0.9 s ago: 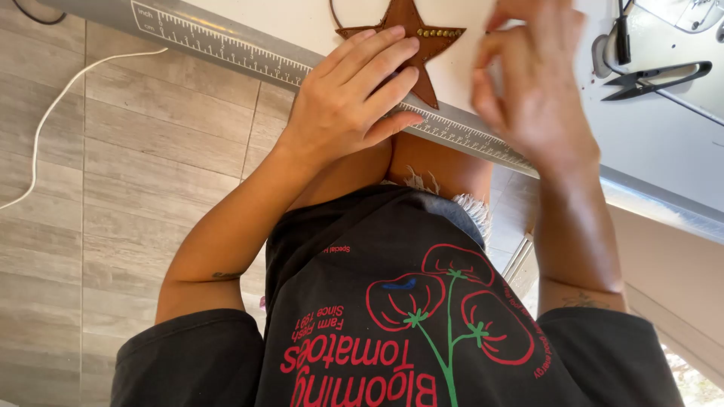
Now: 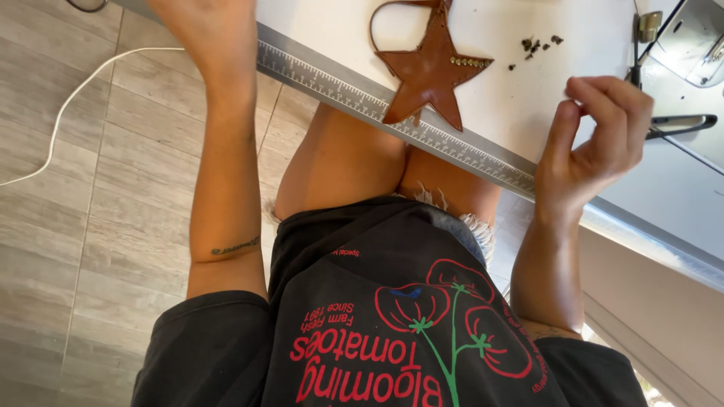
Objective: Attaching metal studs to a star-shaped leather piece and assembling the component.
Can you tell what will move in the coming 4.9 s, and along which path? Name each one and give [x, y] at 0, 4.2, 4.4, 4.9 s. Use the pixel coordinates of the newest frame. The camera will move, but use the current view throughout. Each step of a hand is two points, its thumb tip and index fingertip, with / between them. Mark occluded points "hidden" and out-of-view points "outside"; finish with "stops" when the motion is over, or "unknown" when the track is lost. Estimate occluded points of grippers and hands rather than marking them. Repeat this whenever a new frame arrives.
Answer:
glass jar of metal studs: hidden hidden [451, 20] outside
right hand: [577, 96]/[569, 86] [510, 60]/[538, 44] [522, 57]/[542, 39] [515, 48]/[521, 45]

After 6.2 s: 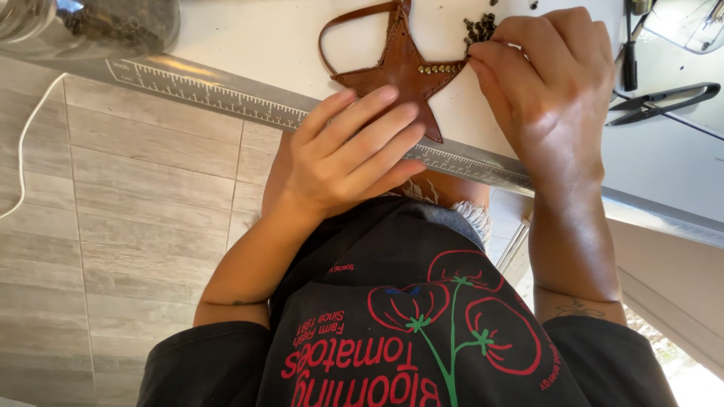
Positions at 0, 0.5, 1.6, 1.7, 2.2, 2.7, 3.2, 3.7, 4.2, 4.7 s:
left hand: [420, 160]/[419, 126] [443, 157]/[433, 112] [449, 155]/[440, 107] stops
right hand: [471, 41]/[483, 45] [472, 37]/[484, 49] [467, 65]/[476, 77] [456, 73]/[464, 83] [459, 69]/[462, 81] [460, 72]/[463, 77] [459, 76]/[465, 85] stops

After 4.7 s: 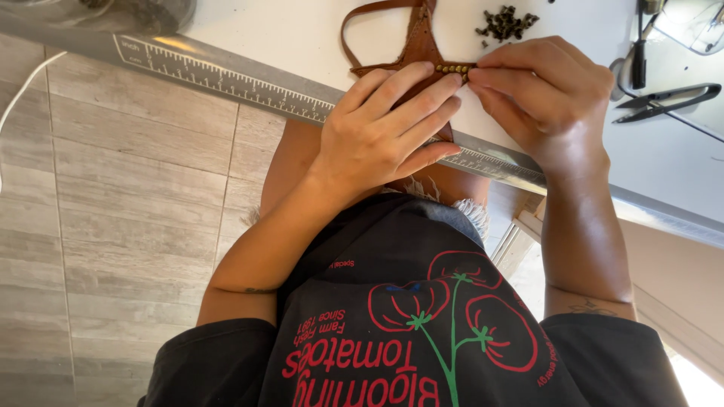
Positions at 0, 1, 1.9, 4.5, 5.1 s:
brown leather star with strap: [421, 70] [468, 91] [470, 89] [469, 76] [471, 77]
left hand: [466, 144]/[453, 99] [512, 169]/[504, 121] [516, 164]/[505, 121] [510, 154]/[513, 111] [511, 155]/[513, 114]
right hand: [472, 68]/[478, 76] [532, 91]/[534, 104] [528, 101]/[525, 105] unknown

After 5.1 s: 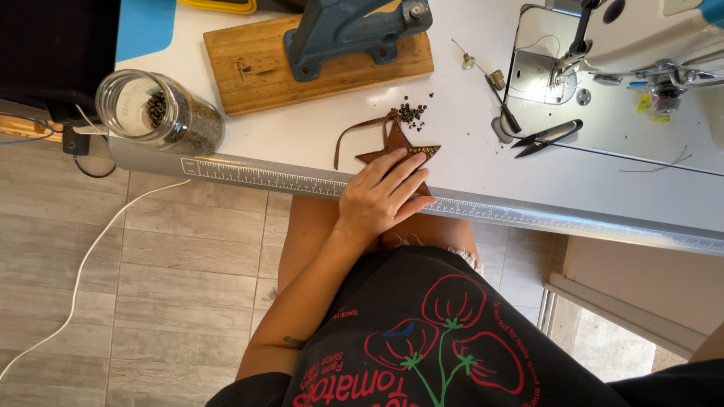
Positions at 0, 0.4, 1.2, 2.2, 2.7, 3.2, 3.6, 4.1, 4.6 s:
left hand: [436, 197]/[427, 170] [440, 202]/[426, 173] [431, 198]/[417, 172] [403, 179]/[381, 124] unknown

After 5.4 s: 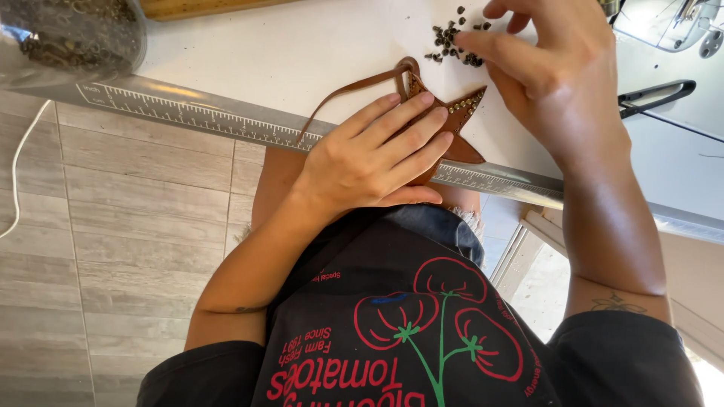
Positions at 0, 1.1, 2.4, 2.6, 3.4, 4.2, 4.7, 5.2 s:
left hand: [452, 201]/[447, 134] [449, 189]/[459, 137] [456, 199]/[458, 135] [456, 199]/[459, 135] [453, 202]/[455, 140] [451, 220]/[448, 152] [451, 217]/[447, 151] [453, 207]/[449, 148]
right hand: [491, 22]/[468, 40] [473, 19]/[478, 43] [472, 129]/[481, 130] [469, 118]/[487, 131] [459, 145]/[472, 154] [477, 45]/[488, 46] [471, 28]/[466, 53] [464, 66]/[475, 78]

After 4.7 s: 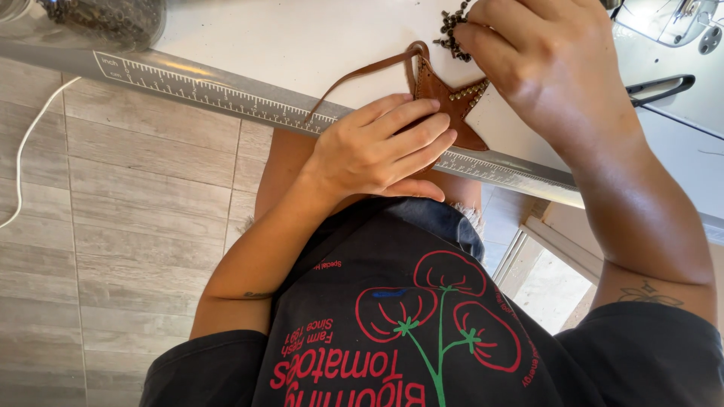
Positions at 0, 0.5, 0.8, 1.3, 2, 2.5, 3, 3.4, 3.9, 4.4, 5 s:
left hand: [453, 199]/[451, 134] [455, 189]/[452, 130] [457, 193]/[450, 130] [458, 186]/[451, 128] [456, 189]/[450, 131] [455, 190]/[449, 132] [456, 187]/[453, 130] [459, 190]/[456, 122] [461, 193]/[450, 118] stops
right hand: [477, 11]/[471, 36] [469, 49]/[479, 60] [478, 110]/[474, 112] [472, 118]/[471, 112] [466, 55]/[475, 55] [458, 24]/[463, 33] [461, 47]/[464, 41] [482, 28]/[484, 35] [475, 105]/[469, 107] [464, 123]/[468, 126] [470, 113]/[470, 108]

